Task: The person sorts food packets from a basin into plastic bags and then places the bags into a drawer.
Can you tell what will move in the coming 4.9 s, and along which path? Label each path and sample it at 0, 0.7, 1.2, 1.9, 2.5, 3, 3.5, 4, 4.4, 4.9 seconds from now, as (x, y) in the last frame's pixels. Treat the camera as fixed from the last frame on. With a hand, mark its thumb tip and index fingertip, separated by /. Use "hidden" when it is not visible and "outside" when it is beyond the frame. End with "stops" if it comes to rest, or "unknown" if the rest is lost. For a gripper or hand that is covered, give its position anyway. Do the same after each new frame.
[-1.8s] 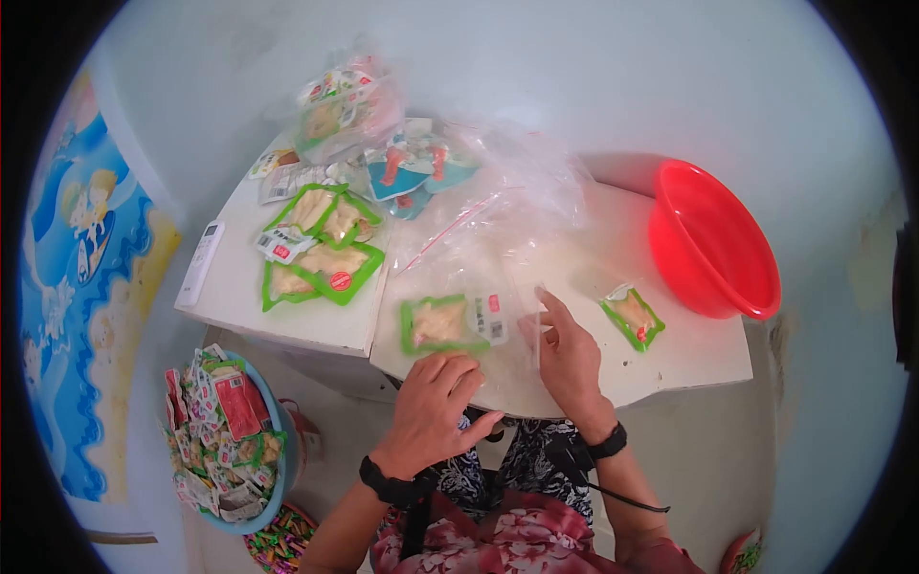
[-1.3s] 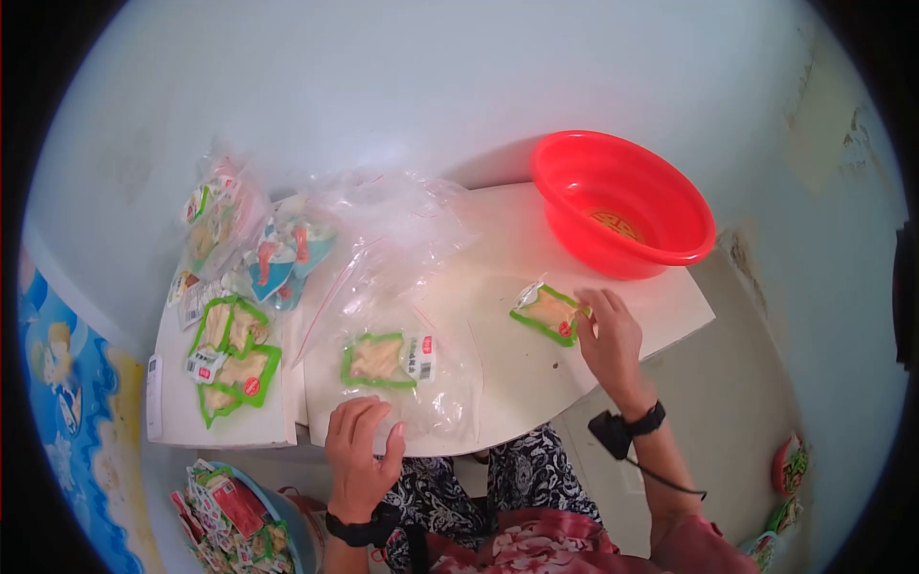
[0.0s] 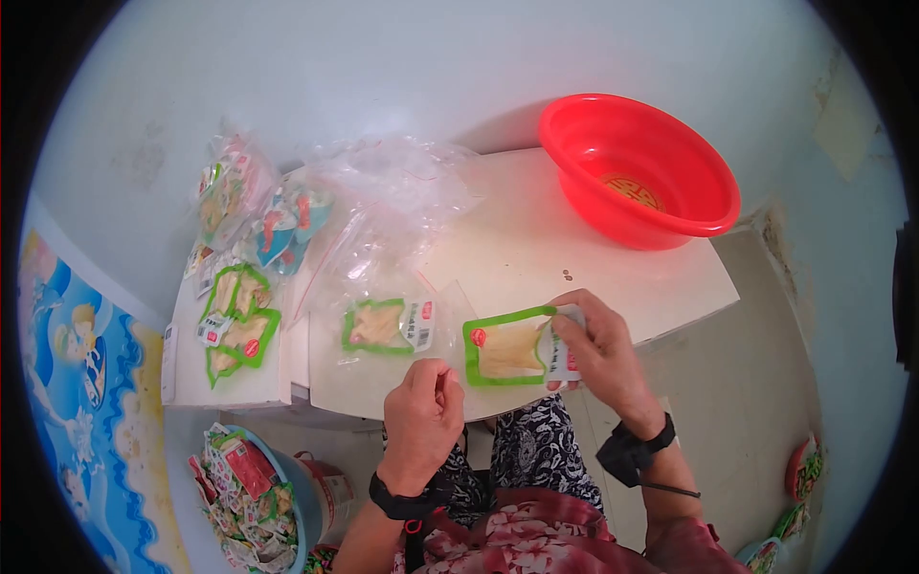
clear zip bag: (402, 344) (399, 356) (393, 362) (393, 358) (419, 371) (417, 377) (428, 352) stops
green-edged food packet: (388, 324) (388, 324) (388, 324) (386, 331) (409, 341) (396, 352) (405, 327) stops
green-edged food packet: (523, 349) (412, 374) (399, 378) (413, 371) (411, 390) (419, 404) (418, 382) stops
green-edged food packet: (241, 334) (241, 334) (241, 334) (241, 334) (241, 334) (241, 334) (241, 334) (241, 334) (247, 326) (205, 400)
left hand: (452, 377)/(446, 374) (456, 382)/(448, 377) (353, 397)/(308, 359) (363, 386)/(356, 352) (379, 340)/(366, 307) (431, 421)/(420, 385) (364, 409)/(346, 378) (226, 364)/(203, 330) (234, 355)/(228, 321) (169, 399)/(184, 367)
right hand: (560, 321)/(550, 316) (444, 363)/(433, 356) (407, 369)/(408, 358) (448, 345)/(453, 323) (447, 391)/(446, 376) (476, 338)/(477, 309) (522, 293)/(509, 269) (486, 334)/(466, 323) (477, 375)/(449, 372) (427, 383)/(405, 365)

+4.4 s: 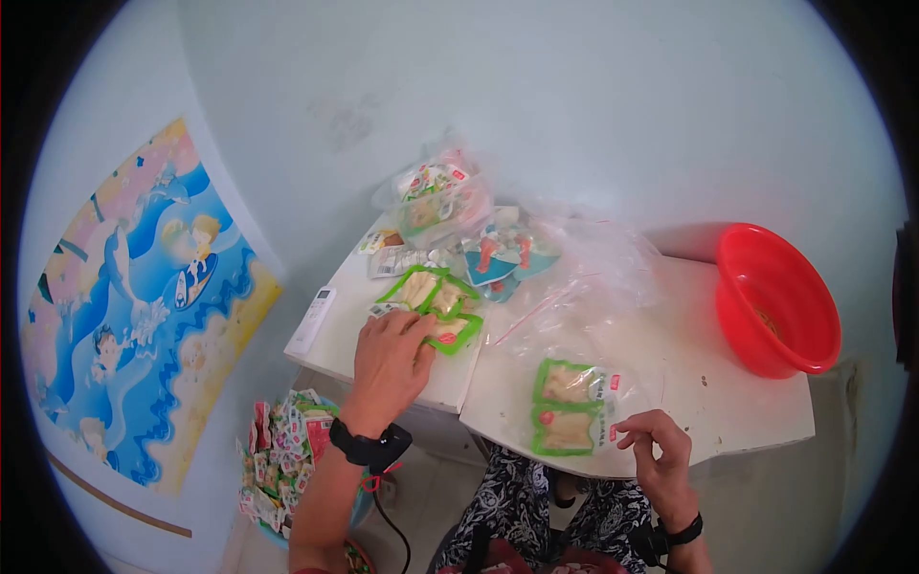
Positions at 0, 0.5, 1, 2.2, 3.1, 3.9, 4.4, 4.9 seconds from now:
green-edged food packet: (442, 329) (468, 386) (683, 450) (635, 408) (586, 392) (573, 380) stops
left hand: (421, 348)/(428, 316) (444, 373)/(466, 350) (582, 426)/(594, 385) (591, 448)/(600, 430) (654, 416)/(666, 400) (523, 416)/(530, 378) (385, 363)/(387, 329) (365, 381)/(375, 360)
right hand: (639, 436)/(626, 428) (628, 428)/(617, 411) (716, 442)/(714, 436) (661, 407)/(664, 403) (626, 404)/(622, 397) (636, 405)/(642, 398) (664, 426)/(666, 424) (654, 439)/(659, 436)

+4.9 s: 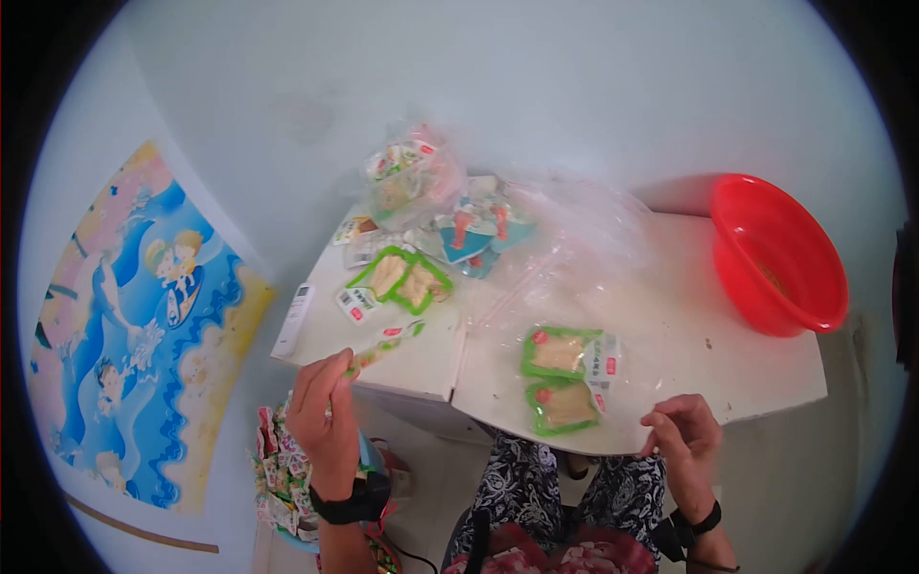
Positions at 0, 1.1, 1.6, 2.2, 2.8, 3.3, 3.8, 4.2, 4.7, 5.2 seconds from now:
clear zip bag: (589, 383) (592, 374) (594, 373) (595, 373) (583, 389) (587, 379) (604, 400) (617, 410) (615, 403) (604, 394)
green-edged food packet: (570, 354) (570, 354) (570, 354) (570, 354) (570, 354) (566, 356) (586, 369) (595, 379) (597, 378) (591, 366)
green-edged food packet: (382, 346) (683, 393) (666, 391) (656, 388) (641, 395) (637, 393) (589, 410) (598, 429) (598, 426) (586, 419)
left hand: (340, 381)/(347, 358) (601, 418)/(594, 407) (589, 416)/(603, 401) (579, 406)/(586, 387) (548, 398)/(533, 358) (597, 390)/(593, 383) (681, 406)/(685, 392) (588, 461)/(567, 383) (563, 454)/(584, 408) (549, 435)/(576, 410)
right hand: (657, 416)/(662, 412) (710, 404)/(706, 402) (699, 398)/(693, 394) (693, 387)/(689, 385) (664, 388)/(667, 387) (662, 395)/(660, 394) (639, 412)/(638, 403) (641, 420)/(634, 411) (647, 381)/(654, 373) (645, 363)/(645, 360)

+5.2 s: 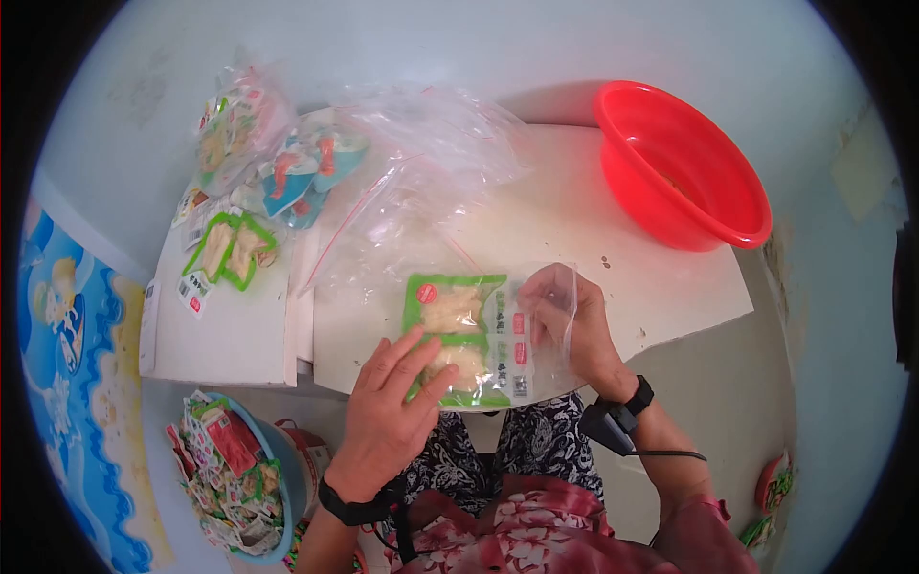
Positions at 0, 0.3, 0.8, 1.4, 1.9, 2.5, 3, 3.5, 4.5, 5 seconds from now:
green-edged food packet: (464, 307) (457, 293) (457, 295) (457, 289) (457, 289) (457, 289) (457, 289) (464, 293) (426, 289) hidden
green-edged food packet: (250, 251) (250, 251) (250, 251) (246, 240) (159, 242) (523, 342) (641, 315) (599, 320) (500, 305) (477, 295)
left hand: (425, 404)/(449, 370) (457, 404)/(437, 343) (402, 396)/(392, 343) (235, 278)/(227, 258) (130, 287)/(128, 266) (446, 340)/(477, 340) (470, 354)/(462, 315) (470, 331)/(453, 287) (418, 319)/(388, 265) (434, 316)/(397, 264)
right hand: (529, 298)/(528, 294) (551, 291)/(542, 282) (612, 305)/(607, 295) (604, 323)/(600, 318) (621, 289)/(616, 278) (560, 394)/(555, 344) (673, 324)/(667, 313) (635, 318)/(628, 310) (548, 300)/(542, 296) (522, 297)/(527, 291)

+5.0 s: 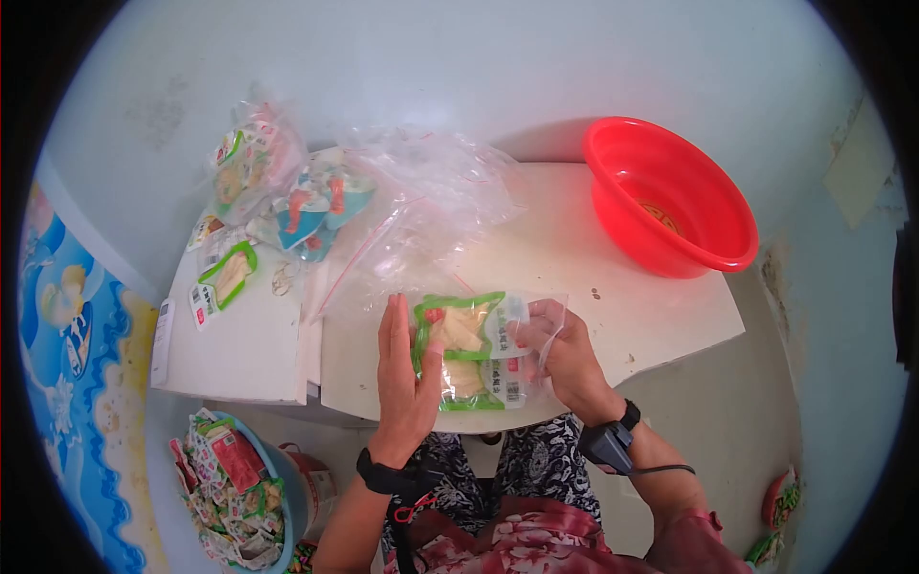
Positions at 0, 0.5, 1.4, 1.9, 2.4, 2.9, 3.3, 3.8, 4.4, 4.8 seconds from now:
clear zip bag: (485, 352) (486, 346) (497, 344) (497, 344) (497, 344) (497, 344) (497, 343) (497, 348) (498, 357) (503, 371)
green-edged food packet: (471, 382) (472, 380) (465, 384) (465, 384) (465, 384) (465, 384) (465, 384) (465, 384) (446, 391) hidden
green-edged food packet: (224, 281) (224, 281) (229, 282) (198, 299) (517, 350) (624, 363) (600, 358) (551, 357) (506, 379) (493, 392)
left hand: (434, 343)/(401, 297) (446, 345)/(411, 295) (226, 312)/(214, 282) (184, 340)/(190, 332) (485, 384)/(490, 380) (428, 390)/(425, 379) (542, 380)/(527, 377) (551, 388)/(549, 389) (421, 397)/(418, 369) (430, 397)/(422, 371)
right hand: (514, 326)/(519, 321) (528, 325)/(535, 312) (589, 352)/(587, 342) (603, 364)/(604, 356) (542, 405)/(537, 372) (647, 372)/(643, 364) (622, 367)/(617, 358) (575, 362)/(567, 358) (553, 369)/(553, 371) (538, 380)/(546, 378)

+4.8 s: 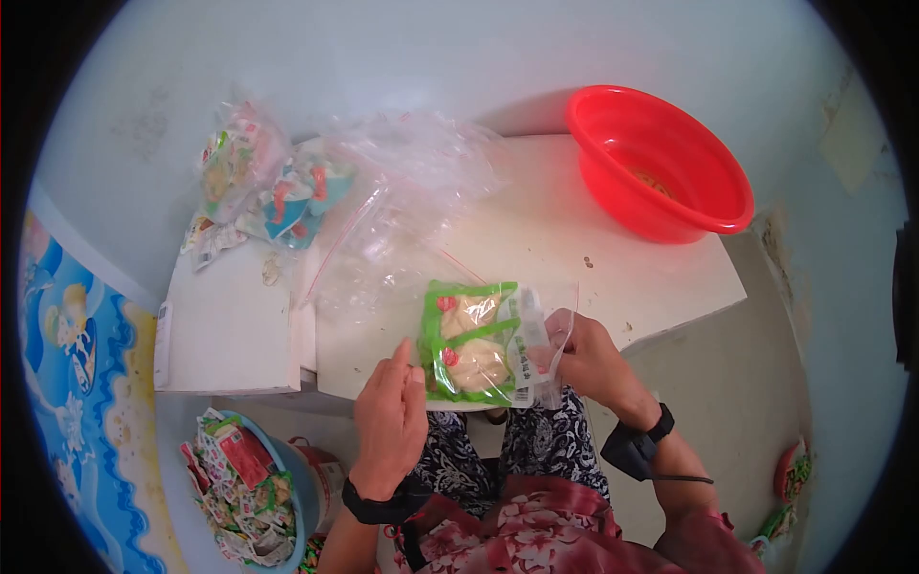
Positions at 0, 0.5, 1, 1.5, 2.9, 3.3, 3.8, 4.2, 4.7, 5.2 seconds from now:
clear zip bag: (495, 344) (505, 345) (503, 340) (453, 290) (483, 317) (486, 322) (485, 323) (474, 318) (477, 326) (470, 318)
green-edged food packet: (478, 311) (487, 311) (482, 305) (494, 302) (513, 314) (515, 322) (510, 337) (508, 340) (505, 340) (499, 349)
green-edged food packet: (485, 366) (492, 363) (493, 361) (433, 331) (460, 328) (463, 331) (464, 346) (457, 346) (453, 348) (452, 325)
left hand: (421, 375)/(412, 349) (452, 372)/(430, 341) (455, 374)/(423, 339) (418, 361)/(356, 307) (503, 354)/(480, 302) (497, 333)/(474, 307) (455, 332)/(449, 318) (421, 293)/(417, 287) (424, 307)/(438, 295) (398, 291)/(375, 250)
right hand: (531, 352)/(540, 349) (579, 331)/(583, 345) (555, 322)/(571, 323) (464, 248)/(435, 230) (518, 342)/(520, 282) (521, 338)/(515, 287) (540, 305)/(525, 304) (542, 285)/(542, 287) (552, 279)/(538, 240) (492, 303)/(506, 297)

